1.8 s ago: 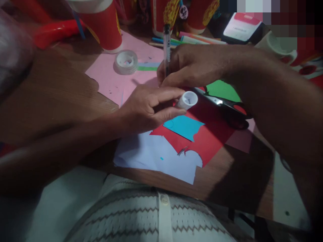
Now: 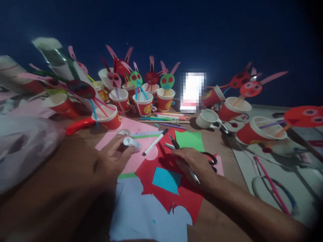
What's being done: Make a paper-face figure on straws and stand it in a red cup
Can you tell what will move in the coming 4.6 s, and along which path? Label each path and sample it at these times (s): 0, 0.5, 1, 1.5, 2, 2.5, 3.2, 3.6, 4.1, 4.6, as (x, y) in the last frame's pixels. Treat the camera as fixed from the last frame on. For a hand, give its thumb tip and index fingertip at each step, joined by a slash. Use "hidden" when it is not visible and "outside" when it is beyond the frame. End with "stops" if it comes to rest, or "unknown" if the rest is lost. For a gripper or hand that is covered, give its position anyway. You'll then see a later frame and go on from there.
white glue stick tube: (132, 143) (125, 136) (131, 137) (131, 137) (127, 134) (128, 137) stops
black ballpoint pen: (185, 165) (181, 162) (178, 162) (179, 172) (179, 170) (177, 172) (179, 169) (179, 168) (179, 168) (181, 165)
left hand: (134, 146)/(135, 145) (127, 139)/(130, 134) (132, 142)/(133, 132) (134, 143)/(136, 139) (131, 139)/(132, 135) (132, 141)/(133, 138) (133, 143)/(132, 138) (134, 144)/(133, 142) (134, 145)/(133, 143) (135, 145)/(133, 139)
right hand: (179, 160)/(171, 155) (172, 168)/(169, 157) (173, 164)/(167, 158) (171, 182)/(165, 166) (172, 182)/(164, 167) (168, 181)/(165, 168) (171, 173)/(166, 165) (171, 170)/(166, 164) (173, 168)/(167, 164) (173, 169)/(168, 161)

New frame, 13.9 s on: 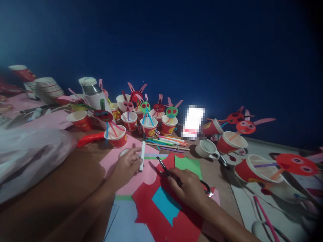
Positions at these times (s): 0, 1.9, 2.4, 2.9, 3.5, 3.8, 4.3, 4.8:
black ballpoint pen: (167, 171) (180, 164) stops
black-handled scissors: (204, 188) (184, 183) (182, 168) (181, 158) (179, 167) (179, 166) (182, 159) (192, 164)
small turquoise paper piece: (167, 205) (167, 205) (167, 205) (167, 205) (168, 207) (169, 209) (165, 183) (161, 158)
right hand: (170, 177)/(168, 176) (198, 189)/(196, 187) (188, 172)/(182, 171) (190, 160)/(177, 158) (186, 180)/(172, 170) (183, 180)/(171, 167) (183, 174)/(177, 156) (180, 180)/(182, 163)

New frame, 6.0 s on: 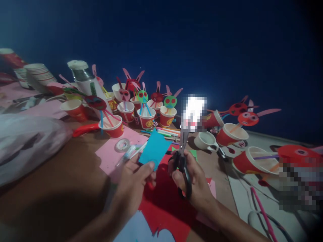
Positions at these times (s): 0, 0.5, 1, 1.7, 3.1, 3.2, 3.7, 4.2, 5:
black-handled scissors: (182, 159) (161, 182) (160, 181) stops
small turquoise paper piece: (155, 150) (138, 142) (147, 147) (149, 148) (148, 149) stops
left hand: (156, 162)/(152, 162) (141, 155)/(137, 155) (149, 160)/(146, 161) (150, 161)/(148, 163) (151, 160)/(146, 162) (151, 161)/(146, 162) (151, 162)/(146, 163) (150, 162)/(146, 163) (151, 164)/(144, 166)
right hand: (169, 174)/(172, 159) (155, 202)/(155, 185) (154, 204)/(152, 183) (155, 202)/(152, 183) (155, 200)/(155, 187) (154, 201)/(155, 187) (155, 202)/(155, 187) (155, 201)/(156, 188) (156, 203)/(156, 189)

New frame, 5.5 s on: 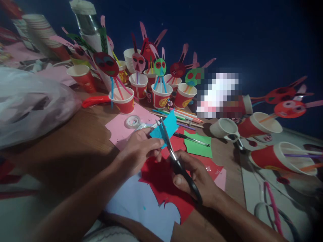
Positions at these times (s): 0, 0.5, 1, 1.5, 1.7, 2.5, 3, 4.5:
small turquoise paper piece: (165, 128) (164, 130) (166, 128) (167, 128) (166, 129) (166, 131) (170, 127) (171, 132)

